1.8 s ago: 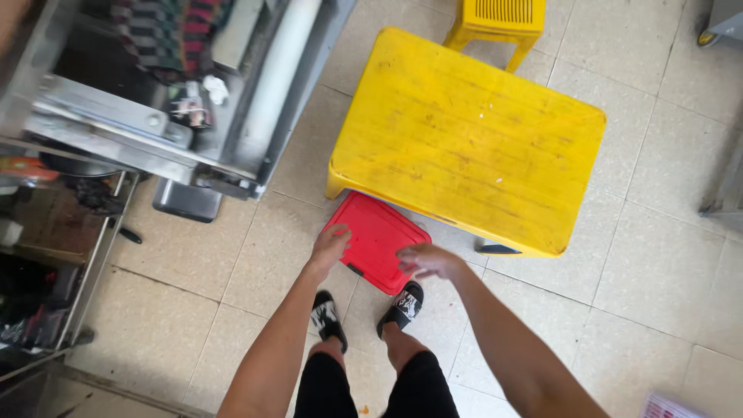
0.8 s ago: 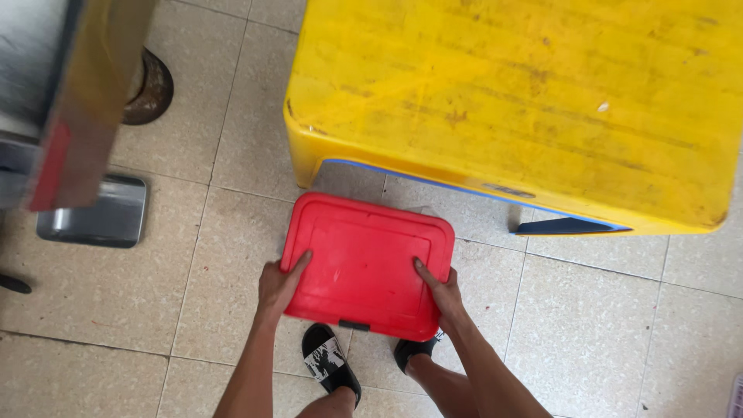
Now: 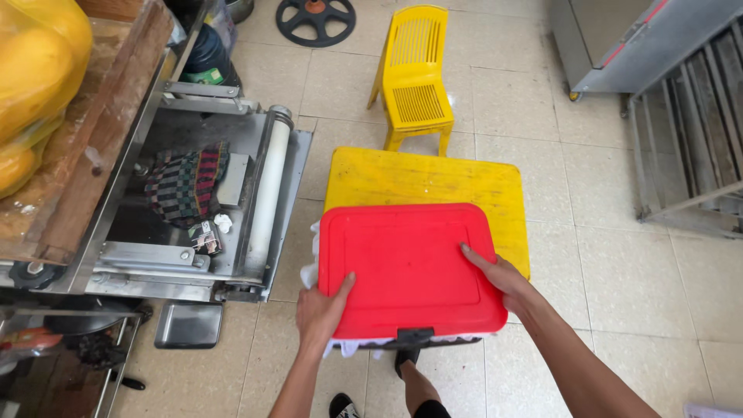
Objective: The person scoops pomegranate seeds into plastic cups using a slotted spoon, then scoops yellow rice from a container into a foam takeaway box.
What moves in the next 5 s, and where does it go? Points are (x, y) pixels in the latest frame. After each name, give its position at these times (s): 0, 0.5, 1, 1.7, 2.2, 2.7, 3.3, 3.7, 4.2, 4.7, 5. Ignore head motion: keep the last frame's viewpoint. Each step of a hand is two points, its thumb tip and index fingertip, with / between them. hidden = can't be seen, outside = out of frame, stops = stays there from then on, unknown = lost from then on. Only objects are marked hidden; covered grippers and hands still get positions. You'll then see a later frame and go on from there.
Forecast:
red cooler lid: (409, 271) (412, 190) (331, 158) (219, 171) (222, 149) stops
cooler box with white interior: (409, 290) (411, 215) (400, 198) stops
white foam takeaway box: hidden hidden hidden hidden hidden hidden hidden hidden outside (143, 248) (160, 269)
white foam takeaway box: hidden hidden hidden hidden hidden hidden outside hidden outside (82, 263) (236, 178)
thin white liner cloth: (313, 279) (360, 244) (341, 202) stops
left hand: (355, 278)/(331, 289) (358, 178)/(332, 197) (257, 180)/(237, 180) (251, 216)/(165, 205) (198, 247)/(178, 228) outside outside outside outside outside (52, 287)/(54, 273)
right hand: (463, 245)/(465, 253) (459, 175)/(454, 185) (389, 128)/(391, 127) (244, 118)/(251, 105) (18, 140)/(47, 144) outside outside unknown

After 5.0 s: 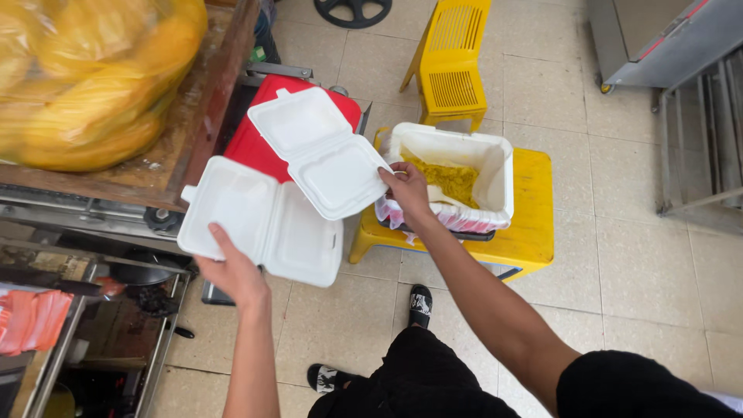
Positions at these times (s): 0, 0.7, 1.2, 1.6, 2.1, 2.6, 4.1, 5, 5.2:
white foam takeaway box: (262, 223) (286, 206) (282, 133) stops
white foam takeaway box: (320, 152) (280, 131) hidden hidden hidden hidden hidden hidden hidden
white plastic rice paddle: (439, 199) (439, 199) (434, 190) (431, 203) (423, 186) hidden (417, 182) (414, 184) (411, 192)
thin white liner cloth: (395, 186) (395, 186) (395, 186) (395, 166) (391, 173) (393, 169) (394, 180) (412, 141) (403, 141)
left hand: (214, 226)/(205, 218) (251, 190)/(234, 184) (253, 130)/(224, 124) (406, 148)/(386, 143) (403, 142)/(400, 143) (401, 135)/(403, 132) (396, 150)/(381, 140) (417, 112)/(419, 109) (400, 108)/(402, 108)
right hand: (377, 172)/(384, 169) (334, 154)/(342, 148) (442, 180)/(444, 181) (444, 206)/(449, 203) (441, 181)/(435, 179) (408, 174)/(405, 176) (432, 182)/(415, 173) (427, 181)/(417, 179) (425, 191)/(412, 186)

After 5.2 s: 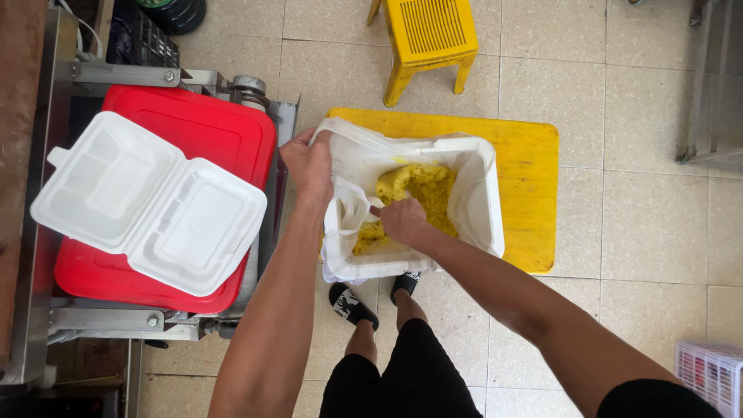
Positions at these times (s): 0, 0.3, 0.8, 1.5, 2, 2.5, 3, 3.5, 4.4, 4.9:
white plastic rice paddle: (375, 208) (394, 217) (373, 176) (361, 191) (381, 206) (383, 199) (400, 180) (384, 183) (401, 174) (417, 173)
thin white liner cloth: (348, 163) (343, 153) (363, 149) (358, 162) (343, 166) (339, 170) (348, 173) (349, 166) (357, 168) (356, 167)
left hand: (330, 131)/(334, 127) (312, 109)/(316, 107) (360, 117)/(363, 114) (352, 145)/(357, 140) (326, 137)/(322, 133) (380, 155)/(377, 144) (386, 144)/(381, 140) (383, 141)/(378, 140) (385, 133)/(383, 136) (384, 131)/(383, 131)
right hand: (389, 218)/(373, 208) (413, 228)/(391, 215) (385, 188)/(370, 178) (363, 192)/(357, 194) (385, 206)/(378, 205) (385, 200)/(379, 195) (393, 181)/(392, 174) (374, 185)/(374, 179) (401, 179)/(398, 176) (409, 175)/(406, 172)

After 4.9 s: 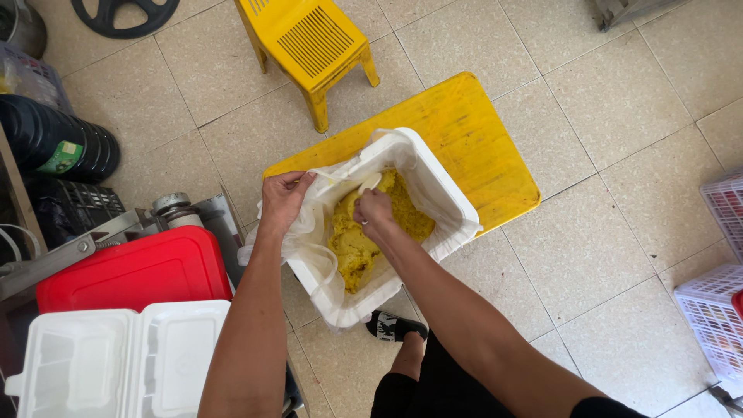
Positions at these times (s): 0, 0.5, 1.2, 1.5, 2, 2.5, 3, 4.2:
white foam takeaway box: (128, 367) (128, 367) (128, 367) (128, 367) (128, 367) (128, 367) (128, 367) (144, 368)
white plastic rice paddle: (369, 187) (366, 192) (366, 225) (378, 241) (359, 221) (357, 238) (352, 244) (387, 215)
thin white liner cloth: (311, 215) (308, 215) (301, 210) (297, 207) (292, 223) stops
lump of yellow rice: hidden hidden hidden hidden (358, 249) (360, 253) (358, 259) (364, 235)
left hand: (312, 173)/(312, 172) (309, 179)/(305, 170) (294, 172)/(288, 165) (296, 174)/(291, 163) (316, 285)/(288, 283) (313, 282)/(291, 284) (315, 280)/(293, 282) outside
right hand: (364, 193)/(360, 192) (391, 202)/(374, 184) (381, 232)/(372, 221) (394, 241)/(388, 231) (367, 217)/(362, 216) (359, 240)/(361, 238) (360, 248)/(359, 251) (396, 222)/(404, 227)

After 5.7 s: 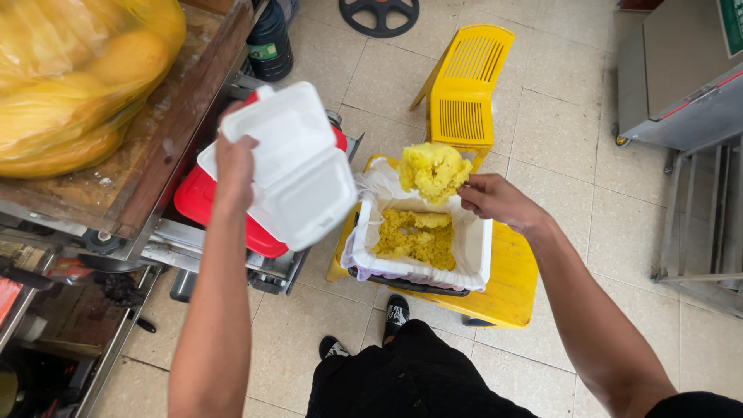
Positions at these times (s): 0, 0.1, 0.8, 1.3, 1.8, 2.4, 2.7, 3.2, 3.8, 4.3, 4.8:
white foam takeaway box: (290, 166) (351, 182) (409, 222) (412, 213) (404, 227) (396, 247) (384, 254) (367, 300) (386, 306) (394, 285) (433, 244)
white plastic rice paddle: (457, 182) (456, 172) (405, 176) (394, 197) (400, 208) (388, 237) (424, 209) (415, 238) (390, 251) (431, 217) (443, 179)
lump of yellow rice: (433, 171) (429, 158) (392, 187) (394, 178) (382, 191) (376, 207) (361, 215) (346, 270) (361, 282) (370, 262) (410, 217)
left hand: (257, 141)/(260, 124) (314, 143)/(324, 139) (381, 180)/(380, 170) (374, 198)/(373, 177) (347, 182)/(371, 175) (333, 185)/(362, 191) (304, 199)/(342, 197) (296, 262)/(325, 254) (314, 284)/(341, 273) (326, 268)/(351, 255) (357, 228)/(382, 212)
right hand: (458, 192)/(458, 202) (454, 182)/(452, 192) (430, 201)/(423, 168) (425, 225)/(414, 188) (432, 238)/(412, 205) (428, 256)/(398, 228) (448, 235)/(432, 205) (425, 240)/(421, 240) (396, 252)/(397, 258) (445, 223)/(439, 226) (478, 209)/(455, 179)

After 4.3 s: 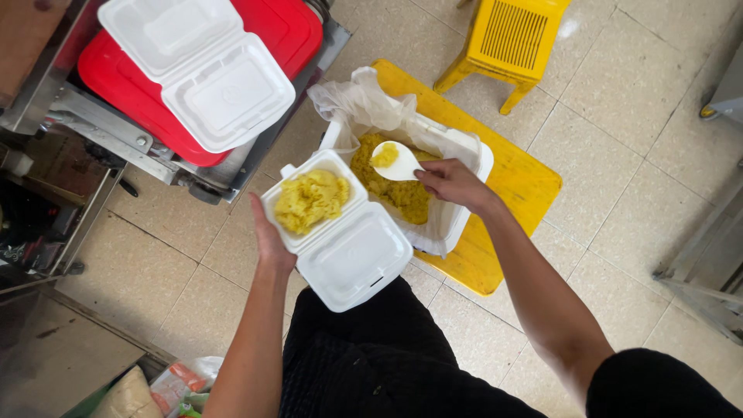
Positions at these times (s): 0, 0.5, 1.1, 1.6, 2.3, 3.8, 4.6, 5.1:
white foam takeaway box: (336, 230) (382, 203) (316, 188) (73, 296) outside hidden hidden hidden
white foam takeaway box: (197, 62) (197, 62) (197, 62) (197, 62) hidden (277, 103) (319, 205) (324, 197)
white plastic rice paddle: (401, 164) (398, 127) (445, 111) (97, 229) outside (410, 86) (407, 174) (375, 177)
lump of yellow rice: (311, 200) (353, 163) (257, 163) hidden hidden hidden hidden hidden
left hand: (252, 196)/(293, 185) (277, 163)/(326, 147) (170, 209)/(228, 161) (42, 384)/(54, 310) outside (231, 77)/(237, 78) (295, 157)/(302, 160) (294, 152)/(302, 157)
right hand: (414, 175)/(408, 176) (436, 179)/(412, 130) (409, 164)/(403, 136) (87, 291)/(101, 261) outside (398, 131)/(404, 127) (403, 177)/(401, 177) (376, 177)/(377, 181)

